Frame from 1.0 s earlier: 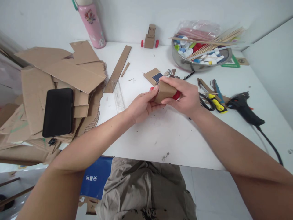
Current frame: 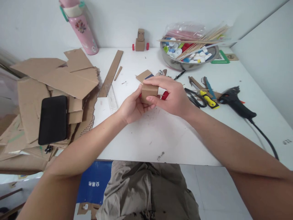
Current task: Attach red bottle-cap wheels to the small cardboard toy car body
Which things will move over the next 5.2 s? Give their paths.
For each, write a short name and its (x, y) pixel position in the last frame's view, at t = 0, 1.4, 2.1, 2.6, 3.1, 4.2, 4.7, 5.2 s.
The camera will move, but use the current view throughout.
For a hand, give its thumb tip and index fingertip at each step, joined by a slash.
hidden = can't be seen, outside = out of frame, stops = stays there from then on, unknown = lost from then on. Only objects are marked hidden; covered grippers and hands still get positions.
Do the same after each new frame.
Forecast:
left hand: (142, 79)/(153, 87) (139, 77)/(150, 81) (147, 77)/(152, 88) unknown
right hand: (143, 98)/(137, 85) (146, 95)/(142, 84) (152, 95)/(142, 80) (150, 97)/(140, 81) (148, 99)/(140, 84) (153, 93)/(141, 78) (144, 101)/(136, 85) (150, 99)/(137, 83)

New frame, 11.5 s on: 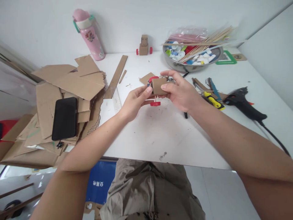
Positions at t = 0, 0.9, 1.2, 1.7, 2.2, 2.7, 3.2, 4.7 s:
cardboard toy car body with red wheels: (159, 87) (150, 95) (153, 88) (154, 91) (153, 90) (154, 94) (156, 94) (149, 89)
black-handled scissors: (204, 98) (204, 98) (204, 98) (204, 98) (204, 98) (204, 98) (204, 98) (187, 101)
left hand: (154, 86)/(159, 88) (153, 101)/(155, 87) (155, 96)/(148, 82) (153, 91)/(150, 93) (155, 89)/(150, 91) (156, 90)/(150, 92) (160, 93)/(151, 97) (150, 84)/(147, 85)
right hand: (156, 87)/(157, 76) (147, 103)/(154, 94) (150, 93)/(157, 87) (149, 95)/(149, 84) (147, 96)/(154, 91) (146, 104)/(144, 87) (147, 102)/(144, 89) (166, 110)/(174, 111)

